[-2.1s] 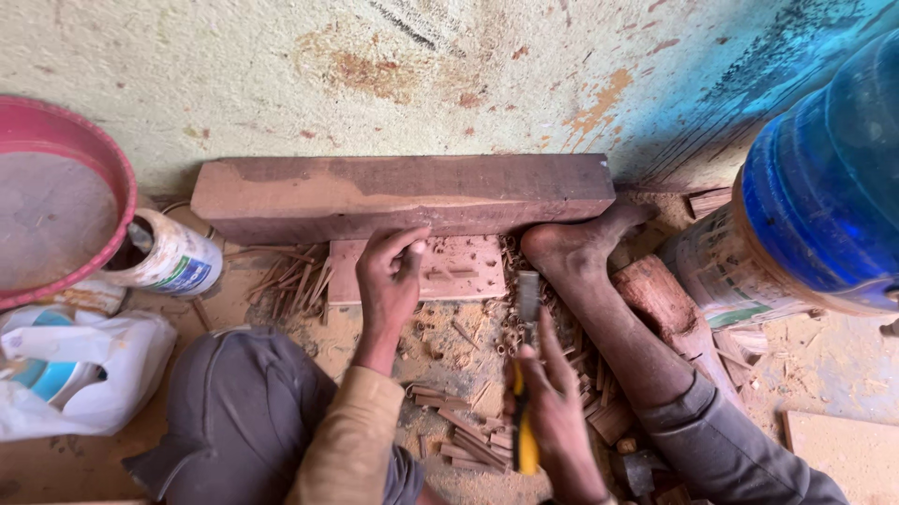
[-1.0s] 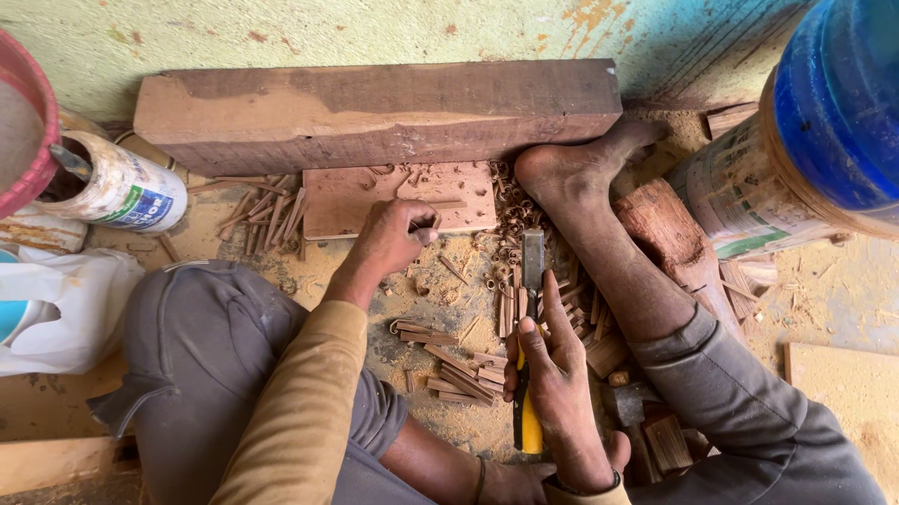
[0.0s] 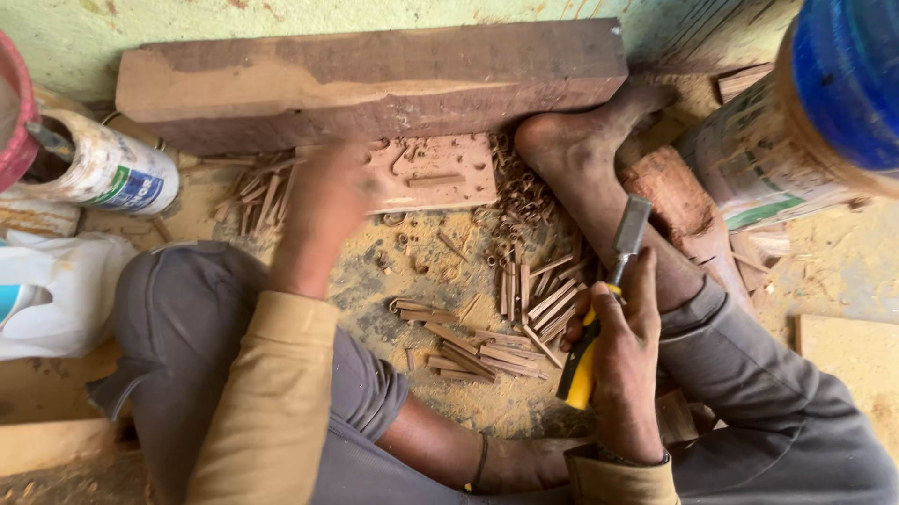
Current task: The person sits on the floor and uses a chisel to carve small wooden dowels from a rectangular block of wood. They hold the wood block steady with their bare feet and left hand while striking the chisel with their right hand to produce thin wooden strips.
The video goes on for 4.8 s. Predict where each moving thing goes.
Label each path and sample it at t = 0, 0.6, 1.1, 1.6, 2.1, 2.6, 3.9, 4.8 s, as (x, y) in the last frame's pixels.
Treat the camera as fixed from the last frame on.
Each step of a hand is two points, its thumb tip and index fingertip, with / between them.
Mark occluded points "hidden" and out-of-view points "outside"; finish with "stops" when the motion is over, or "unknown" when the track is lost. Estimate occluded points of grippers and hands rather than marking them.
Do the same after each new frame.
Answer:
chisel with yellow and black handle: (603, 302) (588, 279) (578, 286) (557, 292) (542, 292) (520, 294) (431, 260) (422, 233)
thin wooden stick: hidden hidden (460, 235) (446, 188) (420, 159) (430, 162) (427, 161) (423, 160)
left hand: (370, 187)/(363, 157) (416, 287)/(423, 285) (439, 253)/(445, 246) (434, 214)/(445, 205) (417, 179)/(415, 172) (431, 195)/(405, 152) (436, 195)/(383, 143) (422, 178)/(385, 150)
right hand: (598, 289)/(648, 244) (569, 294)/(607, 237) (559, 297)/(594, 243) (538, 299)/(572, 246) (526, 301)/(558, 251) (511, 306)/(523, 256) (425, 266)/(448, 238) (421, 245)/(435, 209)

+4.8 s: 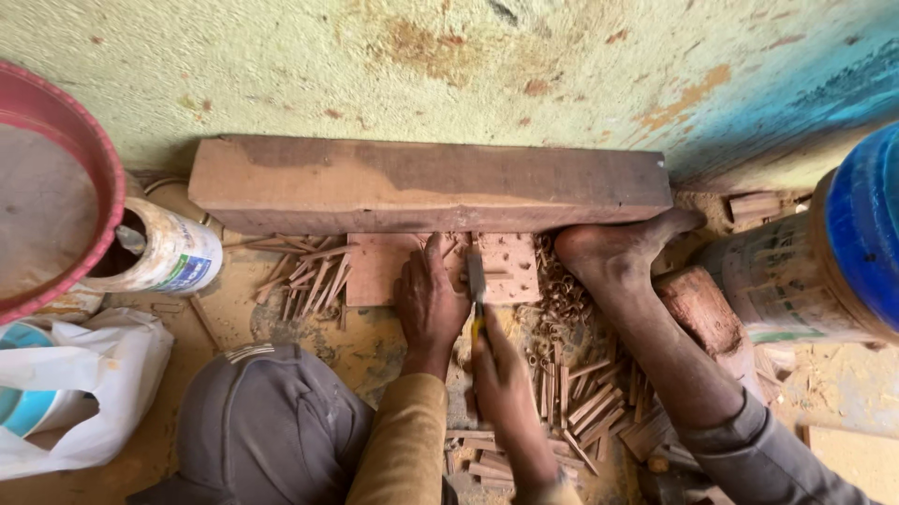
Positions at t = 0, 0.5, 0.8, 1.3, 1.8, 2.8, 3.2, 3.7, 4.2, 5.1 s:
chisel with yellow and black handle: (478, 328) (554, 351) (529, 361) (503, 371) (490, 343) (533, 330) (521, 352) (488, 307) (487, 341) (516, 368)
left hand: (468, 265)/(433, 235) (480, 273)/(469, 260) (479, 281)/(460, 260) (476, 287)/(444, 243) (483, 278)/(438, 239) (482, 291)/(432, 228) (477, 285)/(439, 223) (480, 280)/(428, 225) (479, 275)/(429, 231) (476, 289)/(440, 250)
right hand: (481, 343)/(488, 303) (564, 360)/(564, 321) (535, 371)/(541, 332) (504, 375)/(510, 340) (492, 347)/(499, 313) (540, 327)/(538, 292) (524, 353)/(526, 314) (489, 307)/(491, 277) (495, 330)/(495, 301) (517, 372)/(520, 331)

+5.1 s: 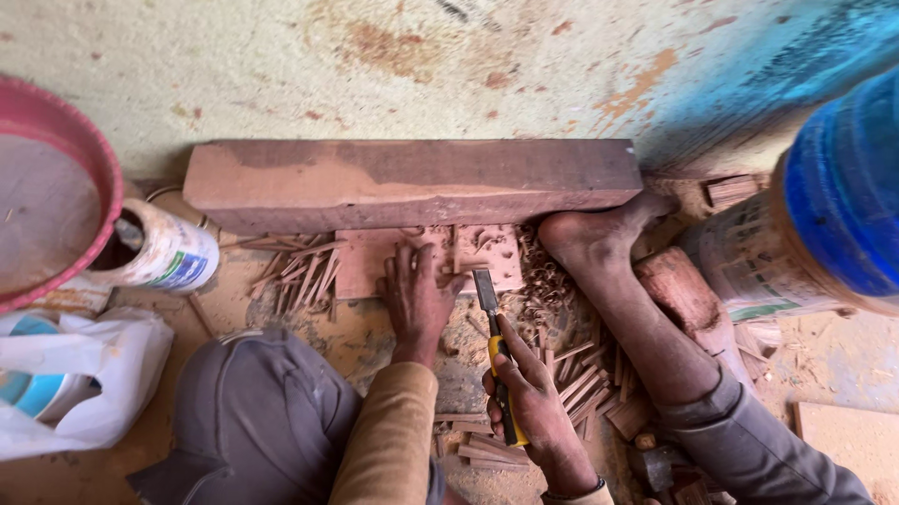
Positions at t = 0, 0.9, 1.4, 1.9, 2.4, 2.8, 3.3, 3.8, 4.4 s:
chisel with yellow and black handle: (499, 355) (465, 337) (469, 295) (464, 309) (470, 326) (496, 333) (499, 350) (481, 353) (462, 354)
left hand: (464, 284)/(427, 247) (462, 267)/(415, 229) (458, 272)/(414, 224) (460, 269)/(413, 224) (450, 268)/(416, 226) (453, 266)/(441, 237) (463, 267)/(440, 262) (455, 276)/(414, 241) (438, 284)/(406, 230)
right hand: (498, 358)/(503, 320) (462, 336)/(472, 300) (464, 290)/(468, 264) (459, 301)/(463, 269) (467, 321)/(476, 288) (495, 337)/(509, 298) (494, 355)/(505, 314) (477, 355)/(482, 316) (459, 354)/(470, 317)

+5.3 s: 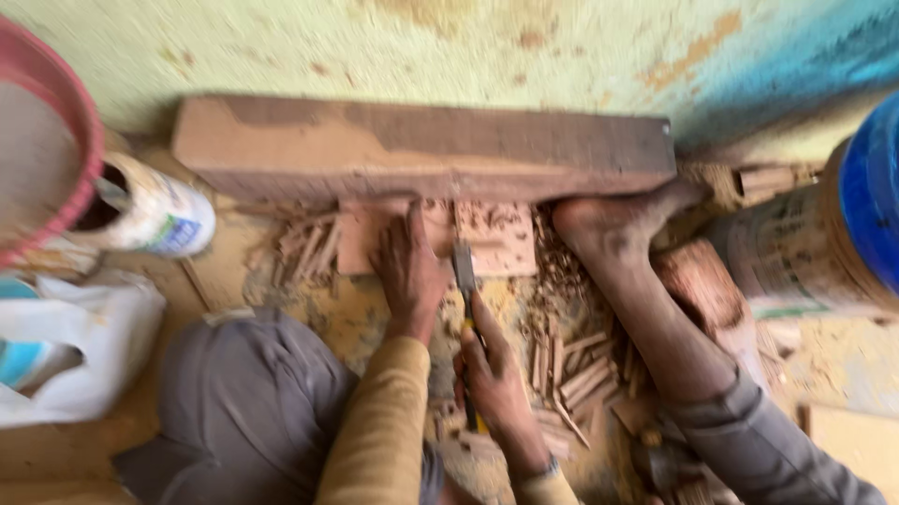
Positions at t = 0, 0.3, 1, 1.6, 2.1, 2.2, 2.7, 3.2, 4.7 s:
chisel with yellow and black handle: (469, 337) (470, 327) (472, 323) (465, 292) (464, 285) (467, 306) (467, 291) (472, 309) (470, 325)
left hand: (440, 260)/(416, 198) (430, 234)/(407, 189) (451, 255)/(410, 199) (450, 256)/(413, 205) (457, 249)/(408, 205) (453, 245)/(410, 205) (461, 252)/(410, 199) (468, 247)/(410, 206) (459, 252)/(411, 202)
right hand: (462, 325)/(474, 287) (465, 314)/(473, 278) (470, 321)/(480, 283) (467, 290)/(477, 250) (460, 282)/(460, 247) (468, 295)/(474, 257) (465, 284)/(461, 254) (468, 289)/(472, 253) (467, 327)/(478, 290)

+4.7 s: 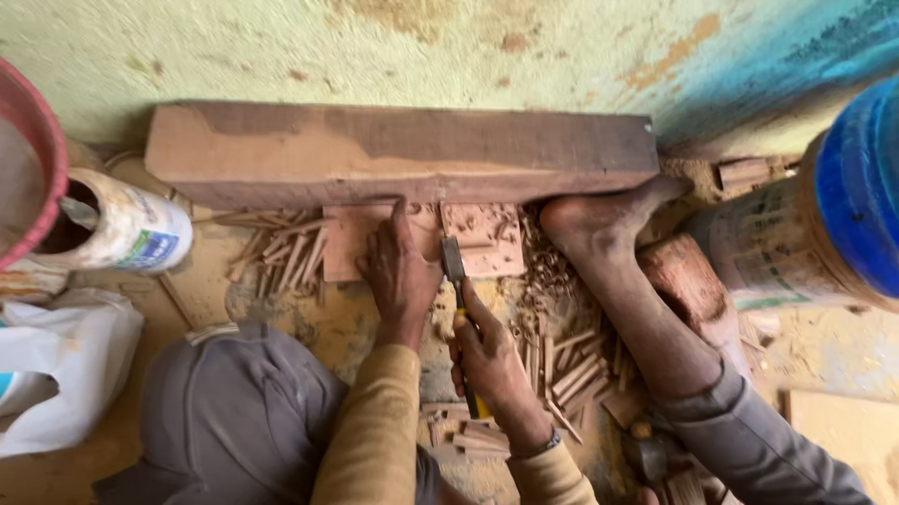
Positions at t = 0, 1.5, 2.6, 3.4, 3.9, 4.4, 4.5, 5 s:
chisel with yellow and black handle: (462, 324) (454, 293) (507, 355) (458, 317) (460, 344) (455, 295) (463, 327) (462, 320)
left hand: (448, 252)/(398, 203) (447, 252)/(399, 209) (460, 269)/(416, 228) (446, 259)/(404, 215) (429, 265)/(403, 213) (424, 243)/(405, 210) (427, 243)/(403, 208) (441, 240)/(406, 208)
right hand: (459, 327)/(468, 289) (452, 290)/(457, 254) (504, 357)/(521, 308) (460, 310)/(465, 276) (456, 324)/(465, 286) (453, 298)/(452, 272) (455, 306)/(463, 266) (455, 311)/(459, 277)

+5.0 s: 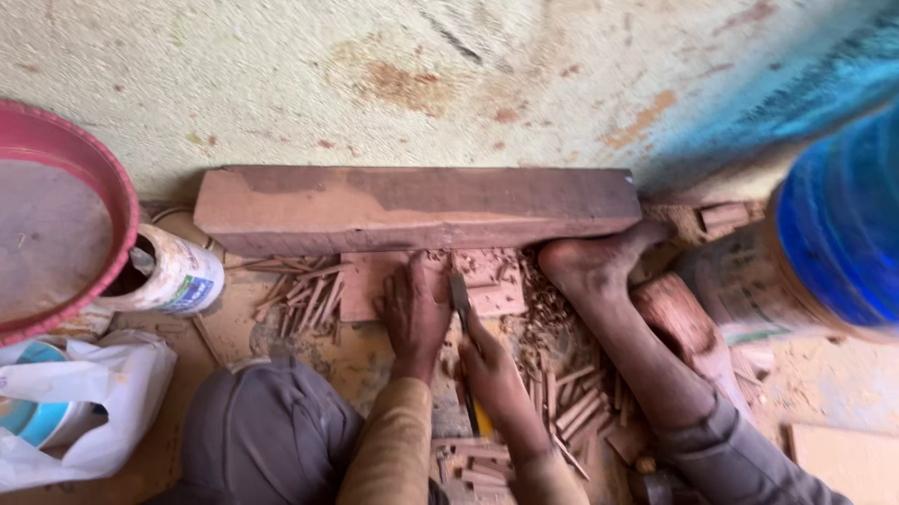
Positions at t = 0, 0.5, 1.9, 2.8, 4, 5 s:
chisel with yellow and black handle: (468, 351) (525, 406) (469, 340) (525, 356) (546, 433) (533, 435)
thin wooden stick: (452, 265) (446, 269) (459, 265) (448, 265) (483, 318) (477, 320)
left hand: (449, 280)/(417, 251) (447, 291)/(442, 270) (463, 301)/(425, 252) (451, 297)/(439, 256) (475, 288)/(475, 272) (481, 294)/(475, 274)
right hand: (461, 342)/(465, 312) (519, 390)/(534, 354) (466, 324)/(469, 298) (529, 348)/(537, 309) (536, 417)/(549, 378) (521, 425)/(535, 384)

